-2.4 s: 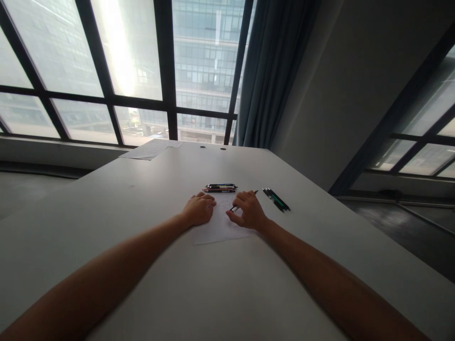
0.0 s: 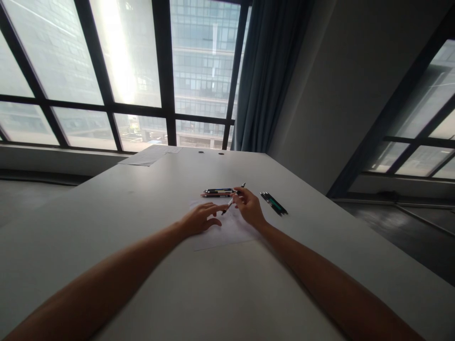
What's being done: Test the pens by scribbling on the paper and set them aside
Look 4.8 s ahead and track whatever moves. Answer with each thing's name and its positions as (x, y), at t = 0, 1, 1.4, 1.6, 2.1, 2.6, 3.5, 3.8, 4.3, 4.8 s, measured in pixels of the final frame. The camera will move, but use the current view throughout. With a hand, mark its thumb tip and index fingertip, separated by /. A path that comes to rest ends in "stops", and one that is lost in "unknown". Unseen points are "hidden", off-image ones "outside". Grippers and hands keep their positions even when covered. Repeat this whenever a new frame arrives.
white pen with black grip: (233, 200) (278, 200) (279, 204) stops
black pen: hidden hidden hidden hidden (216, 199) (223, 194) (205, 201) (208, 204) (221, 201) (221, 204)
left hand: (222, 222)/(228, 209) (216, 215)/(215, 211) (216, 215)/(215, 210) (216, 215)/(215, 211) (215, 215)/(215, 210) (214, 206)/(213, 201) (213, 203)/(218, 196) (217, 208)/(219, 203) (214, 207)/(215, 203) (219, 208)/(217, 207)
right hand: (234, 193)/(234, 187) (273, 198)/(273, 195) (263, 197)/(268, 193) (242, 197)/(242, 194) (226, 199)/(225, 197) (232, 201)/(229, 198) (224, 212)/(222, 199) (224, 206)/(221, 205) (236, 196)/(233, 194) (234, 200)/(230, 198)

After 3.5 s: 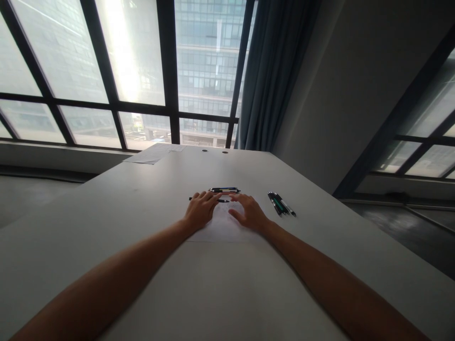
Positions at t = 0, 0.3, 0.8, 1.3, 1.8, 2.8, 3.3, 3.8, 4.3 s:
black pen: (210, 200) (213, 203) (226, 200) (226, 203) (227, 202) (224, 209) (223, 206) stops
left hand: (218, 202)/(223, 195) (223, 207)/(224, 202) (219, 206)/(220, 202) (224, 208)/(223, 206) (217, 201)/(212, 210) (224, 211)/(218, 212) (224, 209)/(223, 207) (219, 207)/(220, 207) (219, 207)/(219, 207)
right hand: (230, 211)/(227, 199) (229, 205)/(226, 205) (241, 195)/(238, 193) (239, 199)/(235, 197) (239, 197)/(238, 204) (233, 202)/(236, 215) (234, 199)/(237, 213) (228, 207)/(229, 203) (230, 204)/(231, 204)

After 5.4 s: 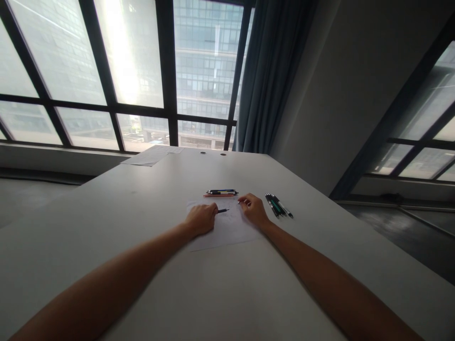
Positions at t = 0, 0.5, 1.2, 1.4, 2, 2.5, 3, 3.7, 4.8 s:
black pen: (213, 212) (212, 212) (213, 211) (213, 210) (210, 209) (212, 210) (210, 208) (206, 206) (200, 207)
thin pen refill: hidden hidden hidden hidden hidden hidden hidden (240, 198) (235, 211)
small pen tip cone: (239, 201) (235, 205) (228, 206) (233, 202) hidden hidden hidden (239, 205) hidden
right hand: (242, 202)/(238, 203) (236, 204)/(234, 205) (226, 208)/(224, 208) (235, 203)/(232, 203) (242, 205)/(236, 198) (227, 208)/(226, 208) (240, 207)/(239, 206) (247, 197)/(244, 198) (237, 204)/(237, 205)

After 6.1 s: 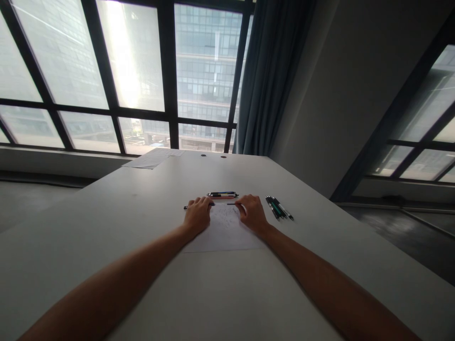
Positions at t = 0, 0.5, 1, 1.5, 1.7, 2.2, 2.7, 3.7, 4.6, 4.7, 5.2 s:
black pen: (199, 206) (202, 205) (206, 207) (209, 210) stops
small pen tip cone: hidden hidden hidden hidden hidden (238, 205) (229, 207) (226, 210) (227, 213) hidden hidden
left hand: (210, 206)/(213, 204) (213, 204)/(217, 201) (219, 210)/(223, 207) (221, 211)/(225, 208) (220, 211)/(224, 207) (220, 211)/(223, 208) (220, 210)/(222, 207) (221, 212)/(223, 210) stops
right hand: (238, 205)/(235, 207) (235, 210)/(236, 211) (232, 205)/(231, 208) (227, 208)/(225, 209) (232, 209)/(227, 198) (240, 207)/(236, 207) (229, 207)/(229, 206) (227, 210)/(227, 210) (226, 214)/(228, 216) stops

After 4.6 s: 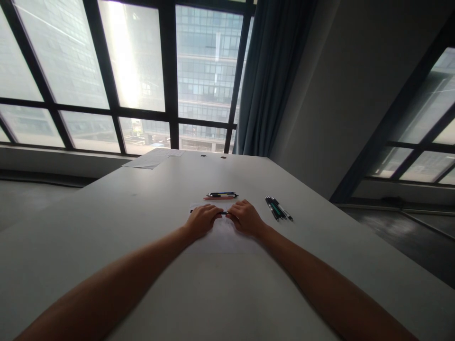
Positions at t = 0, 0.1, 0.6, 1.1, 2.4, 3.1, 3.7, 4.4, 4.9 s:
black pen: (209, 212) (209, 212) (210, 211) (210, 212) (211, 211) (212, 211) (213, 212) (212, 212) (219, 213)
right hand: (225, 214)/(227, 216) (225, 213)/(226, 215) (226, 212)/(226, 215) (226, 212)/(229, 217) (226, 213)/(225, 212) (226, 213)/(225, 213) (226, 214)/(227, 214) (228, 209)/(230, 216) (227, 211)/(219, 203)

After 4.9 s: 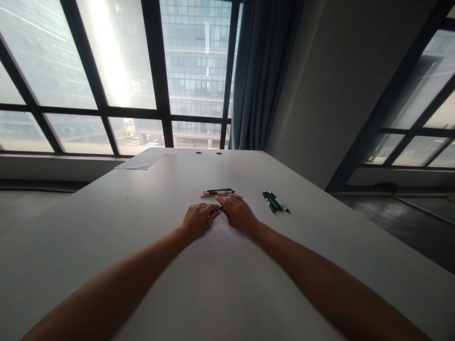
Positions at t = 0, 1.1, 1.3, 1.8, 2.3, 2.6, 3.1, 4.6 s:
black pen: (216, 210) (236, 208) (235, 208) (245, 197) (247, 203) (247, 202) (246, 203) (227, 209)
left hand: (218, 211)/(217, 207) (212, 211)/(213, 213) (212, 211)/(213, 213) (212, 213)/(214, 212) (211, 213)/(213, 213) (212, 212)/(213, 212) (212, 213)/(214, 213) (227, 226)/(230, 220)
right hand: (224, 208)/(215, 201) (218, 225)/(224, 214) (217, 224)/(225, 213) (238, 187)/(235, 198) (231, 207)/(234, 208) (234, 211)/(236, 212) (235, 211)/(237, 212) (229, 204)/(221, 198)

